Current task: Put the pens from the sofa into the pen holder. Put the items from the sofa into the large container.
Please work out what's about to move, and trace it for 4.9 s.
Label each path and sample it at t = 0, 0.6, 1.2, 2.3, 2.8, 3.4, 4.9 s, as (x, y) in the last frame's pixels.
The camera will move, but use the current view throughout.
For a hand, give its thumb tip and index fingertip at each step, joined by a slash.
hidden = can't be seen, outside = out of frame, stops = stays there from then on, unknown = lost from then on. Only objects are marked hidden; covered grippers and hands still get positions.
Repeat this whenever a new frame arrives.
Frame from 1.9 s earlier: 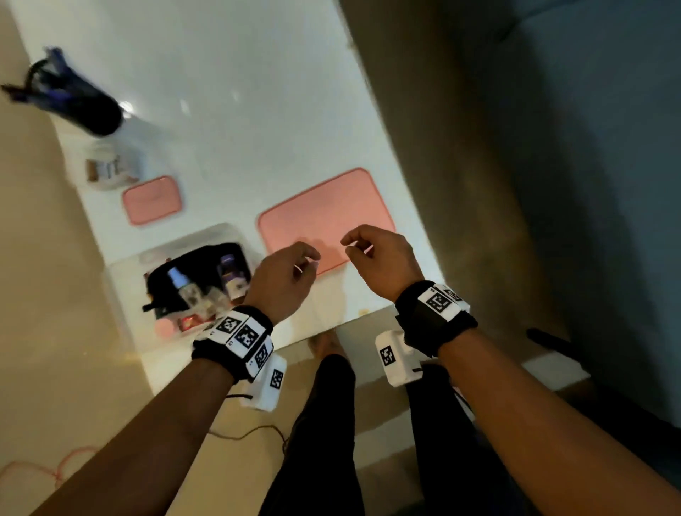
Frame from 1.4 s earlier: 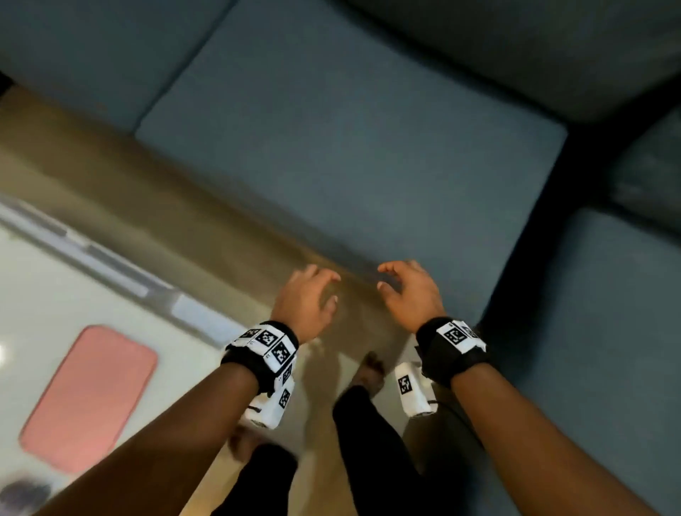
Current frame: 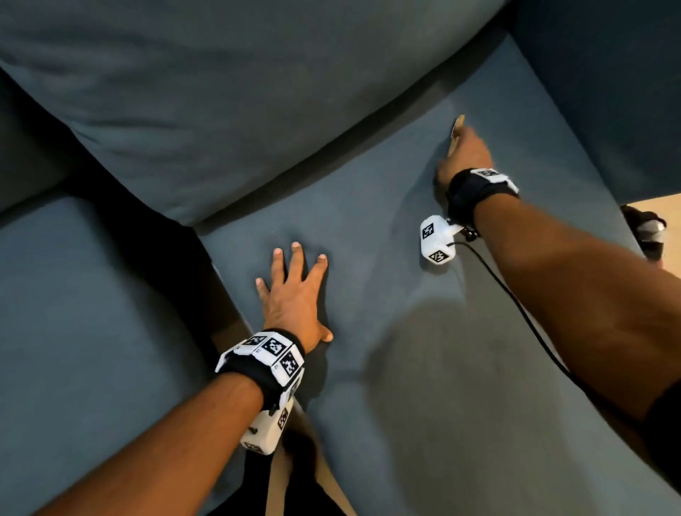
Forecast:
brown pen: (456, 134) (390, 333) outside hidden outside outside hidden
left hand: (331, 337)/(321, 254) (327, 337)/(314, 267) outside unknown
right hand: (442, 160)/(460, 129) (383, 362)/(394, 283) outside outside outside outside outside

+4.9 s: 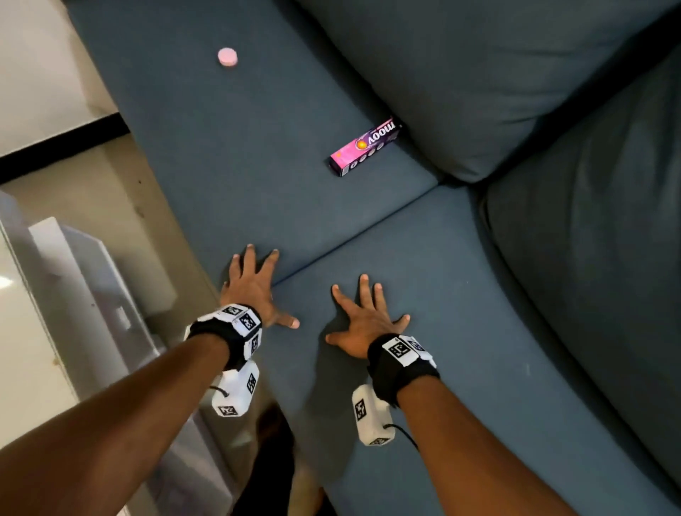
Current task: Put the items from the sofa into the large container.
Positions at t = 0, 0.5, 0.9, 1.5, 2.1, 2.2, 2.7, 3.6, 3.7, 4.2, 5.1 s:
purple and pink Moov box: (365, 147) (358, 134) (280, 105) (290, 121) (298, 176) (319, 230) (433, 447) outside outside outside outside
small round pink jar: (228, 56) (228, 56) (228, 56) (240, 82) (254, 186) (264, 215) (372, 423) outside outside outside outside
left hand: (298, 326)/(273, 253) (279, 305)/(274, 251) (220, 121)/(220, 101) (239, 96)/(239, 81) (254, 197)/(249, 180) (267, 227)/(259, 208) (377, 447)/(371, 418) outside outside outside outside
right hand: (328, 342)/(332, 289) (339, 135)/(388, 134) (272, 118)/(290, 101) (278, 130)/(297, 101) (292, 192)/(308, 161) (314, 251)/(327, 215) (423, 467)/(441, 431) outside outside outside outside

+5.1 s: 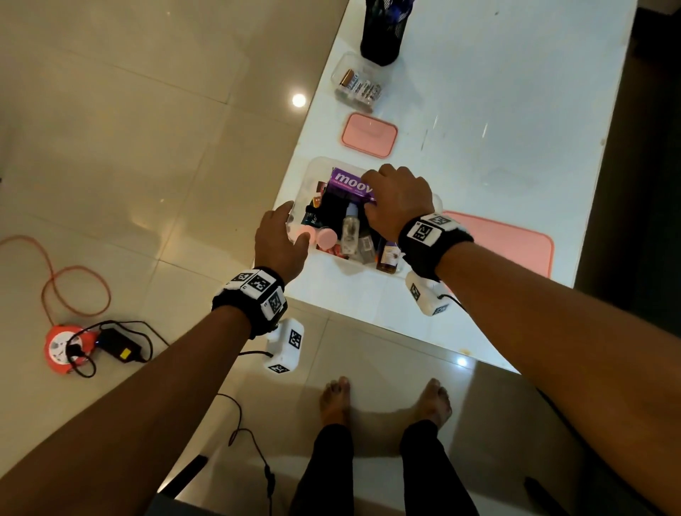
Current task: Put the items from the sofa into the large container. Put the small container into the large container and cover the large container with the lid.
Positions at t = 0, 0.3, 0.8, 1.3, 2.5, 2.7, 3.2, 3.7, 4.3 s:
small clear container of batteries: (359, 83) (359, 83) (359, 83) (356, 85) (353, 89) (349, 97) stops
small pink lid: (369, 134) (369, 134) (369, 134) (369, 134) (395, 67) (367, 69) (355, 86) (356, 92) (354, 94)
left hand: (305, 236)/(291, 207) (306, 234)/(293, 205) (300, 199)/(297, 199) (310, 180)/(302, 181) (335, 107)/(347, 68) (336, 108)/(345, 66) (340, 83)/(345, 65) (334, 87)/(346, 74) (335, 91)/(346, 80)
right hand: (366, 203)/(366, 179) (395, 208)/(394, 200) (387, 110)/(398, 89) (366, 109)/(371, 64) (409, 85)/(403, 79) (377, 97)/(374, 75) (364, 119)/(362, 103) (362, 119)/(378, 78) (364, 122)/(383, 81)

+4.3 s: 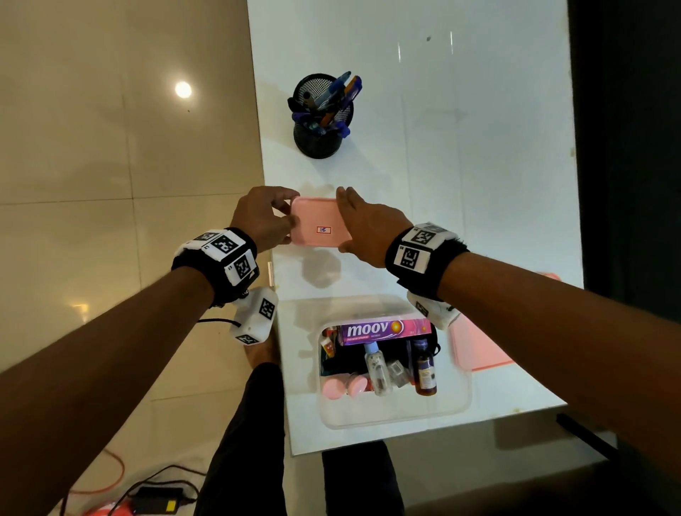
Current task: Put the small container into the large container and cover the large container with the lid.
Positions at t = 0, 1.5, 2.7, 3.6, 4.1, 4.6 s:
small clear container of batteries: (320, 226) (401, 390) (366, 375) (396, 385) stops
small pink lid: (320, 221) (402, 387) (366, 370) (408, 385) stops
large pink lid: (498, 332) (498, 332) (498, 332) (498, 332) (506, 328) (541, 301)
left hand: (293, 220)/(297, 197) (326, 379)/(313, 349) (336, 368)/(315, 347) (472, 324)/(468, 302) (465, 297)/(456, 289) (485, 243)/(479, 250)
right hand: (342, 246)/(342, 187) (412, 364)/(411, 350) (388, 354)/(389, 341) (541, 339)/(563, 324) (550, 343)/(556, 334) (582, 343)/(599, 337)

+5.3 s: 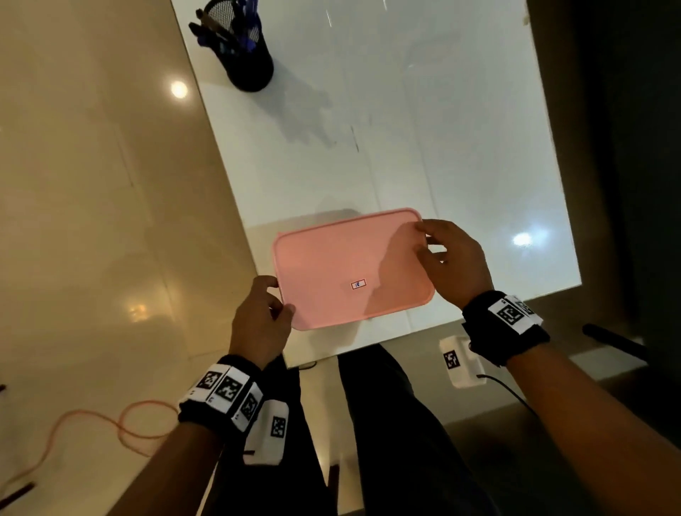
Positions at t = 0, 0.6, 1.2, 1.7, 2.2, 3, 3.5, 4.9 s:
large clear container: (354, 279) (354, 279) (354, 279) (354, 279) (354, 279) (353, 272) (333, 219) (331, 226)
large pink lid: (354, 269) (351, 272) (351, 271) (347, 271) (347, 270) (356, 269) (335, 215) (333, 223)
left hand: (290, 302)/(281, 284) (299, 311)/(277, 269) (281, 245)/(284, 234) (275, 251)/(276, 241) (275, 250)/(278, 239) (289, 255)/(288, 230) (295, 277)/(286, 212) (312, 160)/(316, 145)
right hand: (421, 248)/(417, 227) (413, 251)/(416, 219) (390, 252)/(411, 220) (386, 246)/(417, 215) (388, 247)/(422, 218) (402, 291)/(440, 305) (376, 248)/(392, 235) (395, 170)/(386, 170)

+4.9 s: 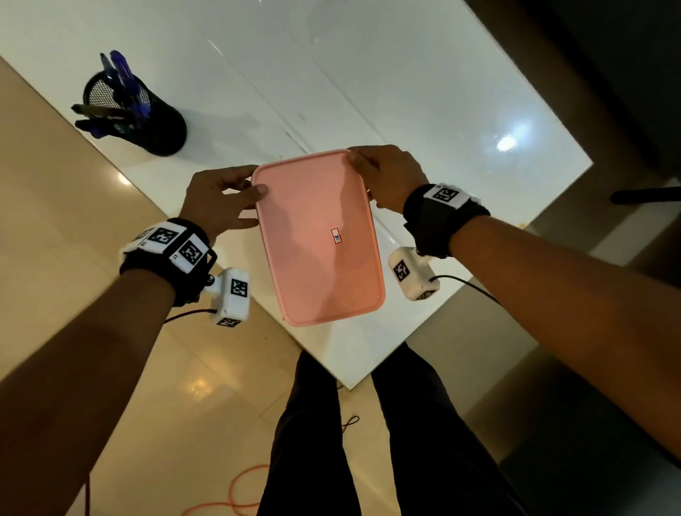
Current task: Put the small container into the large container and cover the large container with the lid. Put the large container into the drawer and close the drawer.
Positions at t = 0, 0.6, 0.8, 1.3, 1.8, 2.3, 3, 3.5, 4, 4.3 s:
large clear container: (319, 239) (318, 242) (316, 246) (314, 242) (191, 308) (134, 384) (149, 336) (111, 336) (161, 288) (176, 264)
large pink lid: (319, 236) (319, 239) (319, 244) (313, 242) (182, 311) (125, 387) (139, 339) (102, 338) (150, 290) (167, 266)
white drawer: hidden hidden hidden hidden (112, 240) (112, 240) (207, 279) (181, 299) (176, 304) (176, 304)
left hand: (266, 188)/(263, 171) (293, 305)/(277, 274) (294, 315)/(277, 283) (289, 308)/(279, 282) (164, 349)/(183, 307) (106, 412)/(113, 383) (128, 365)/(133, 340) (86, 366)/(103, 341) (135, 315)/(155, 304) (142, 294)/(152, 290)
right hand: (351, 153)/(343, 157) (374, 280)/(374, 250) (378, 288)/(378, 258) (362, 271)/(361, 251) (239, 338)/(237, 312) (230, 339)/(242, 315) (231, 296)/(243, 275) (181, 343)/(198, 326) (185, 308)/(200, 293) (209, 278)/(221, 270)

